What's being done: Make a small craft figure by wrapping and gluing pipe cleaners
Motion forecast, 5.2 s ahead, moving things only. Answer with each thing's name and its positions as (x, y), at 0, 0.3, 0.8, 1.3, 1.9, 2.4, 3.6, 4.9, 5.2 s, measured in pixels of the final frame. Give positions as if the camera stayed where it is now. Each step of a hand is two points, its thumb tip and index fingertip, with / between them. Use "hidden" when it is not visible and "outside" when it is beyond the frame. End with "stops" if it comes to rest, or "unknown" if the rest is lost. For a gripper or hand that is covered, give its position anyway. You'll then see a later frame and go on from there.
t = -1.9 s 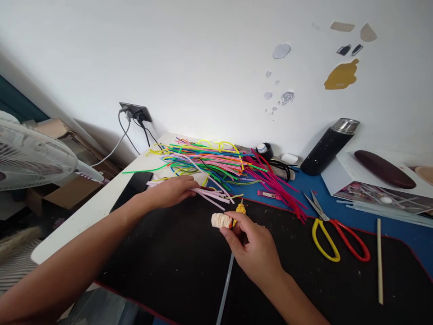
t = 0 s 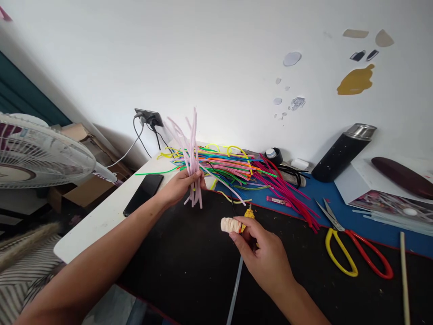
cream and orange coiled pipe cleaner figure: (231, 226) (240, 218) (244, 216) (248, 211) (251, 209) (250, 211) (252, 209) (251, 213) (251, 217)
bunch of pale pink pipe cleaners: (191, 162) (205, 162) (222, 180) (222, 176) (195, 142) (201, 168) (193, 186) stops
left hand: (204, 172)/(203, 179) (210, 177)/(206, 182) (212, 177)/(217, 178) (212, 176)/(218, 174) (199, 157)/(196, 166) (192, 170)/(195, 168) (248, 216)/(254, 203) (250, 213)/(256, 204) (250, 217)/(256, 208)
right hand: (234, 231)/(233, 223) (242, 223)/(239, 218) (246, 221)/(243, 214) (250, 217)/(246, 212) (254, 213)/(248, 209) (252, 214)/(247, 210) (253, 214)/(250, 209) (263, 215)/(257, 213) (262, 218)/(257, 216)

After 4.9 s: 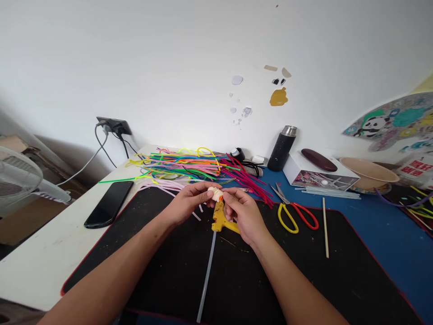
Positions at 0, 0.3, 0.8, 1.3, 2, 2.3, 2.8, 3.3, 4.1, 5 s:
left hand: (214, 193)/(220, 188) (214, 195)/(220, 191) (215, 196)/(221, 191) (212, 191)/(216, 184) (212, 186)/(211, 185) (217, 199)/(217, 186) (220, 200)/(214, 187) (220, 203)/(210, 187) (218, 200)/(219, 188) (219, 199)/(220, 187)
right hand: (223, 192)/(222, 195) (222, 194)/(222, 197) (222, 193)/(221, 197) (222, 191)/(221, 194) (217, 195)/(218, 201) (216, 197)/(217, 203) (217, 199)/(215, 199) (215, 201)/(214, 201) (215, 200)/(215, 206) (231, 186)/(232, 194)

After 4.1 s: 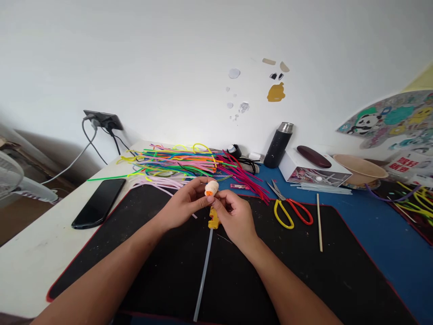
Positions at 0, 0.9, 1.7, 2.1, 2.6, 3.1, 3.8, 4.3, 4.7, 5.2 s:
left hand: (215, 197)/(216, 185) (216, 196)/(217, 184) (217, 194)/(217, 184) (215, 191)/(211, 183) (217, 194)/(219, 193) (217, 193)/(224, 194) (213, 192)/(224, 187) (215, 193)/(224, 188) (215, 193)/(223, 193) (220, 192)/(227, 196)
right hand: (211, 197)/(212, 204) (228, 183)/(229, 192) (234, 180)/(238, 200) (225, 185)/(226, 187) (214, 195)/(214, 183) (215, 195)/(212, 184) (214, 195)/(212, 184) (215, 195)/(213, 184) (215, 195)/(213, 185) (219, 188)/(215, 186)

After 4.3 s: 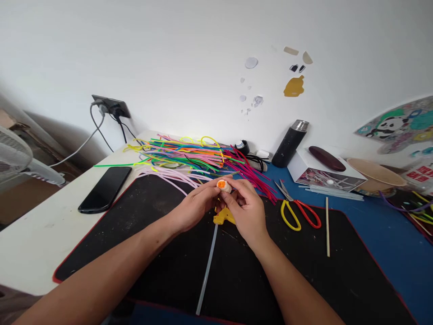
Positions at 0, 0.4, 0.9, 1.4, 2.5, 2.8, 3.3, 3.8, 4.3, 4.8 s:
left hand: (224, 189)/(234, 184) (225, 189)/(232, 189) (230, 188)/(235, 192) (226, 185)/(233, 194) (219, 179)/(218, 184) (222, 183)/(216, 188) (222, 185)/(216, 189) (221, 182)/(216, 187) (223, 189)/(214, 189) (225, 192)/(221, 189)

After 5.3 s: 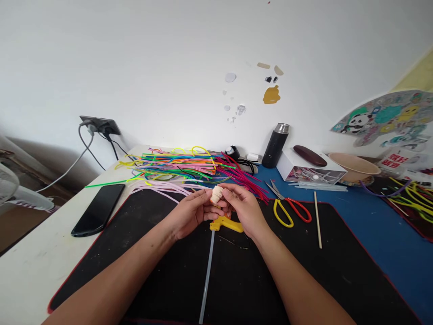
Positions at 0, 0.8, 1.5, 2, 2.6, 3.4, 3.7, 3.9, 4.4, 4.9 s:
left hand: (215, 192)/(219, 197) (219, 197)/(208, 191) (219, 198)/(218, 188) (214, 192)/(210, 188) (214, 193)/(209, 192) (214, 194)/(208, 192) (214, 194)/(209, 192) (215, 195)/(210, 193) (215, 194)/(210, 193) (215, 195)/(211, 188)
right hand: (222, 190)/(218, 188) (221, 190)/(217, 189) (218, 191)/(215, 190) (215, 195)/(215, 192) (215, 195)/(216, 194) (216, 194)/(216, 193) (217, 194)/(217, 195) (216, 195)/(217, 196) (217, 193)/(217, 196) (218, 192)/(219, 195)

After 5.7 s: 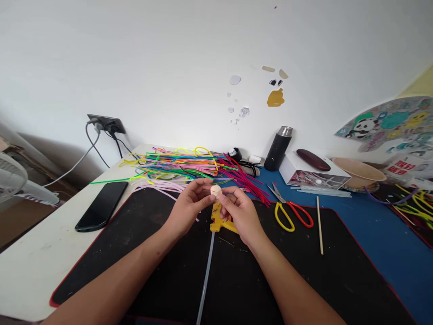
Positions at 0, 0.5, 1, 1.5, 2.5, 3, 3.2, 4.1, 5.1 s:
left hand: (216, 196)/(213, 184) (219, 198)/(213, 182) (218, 196)/(217, 188) (223, 204)/(221, 191) (215, 195)/(211, 187) (213, 193)/(213, 185) (212, 193)/(211, 185) (221, 204)/(217, 188) (219, 198)/(215, 189)

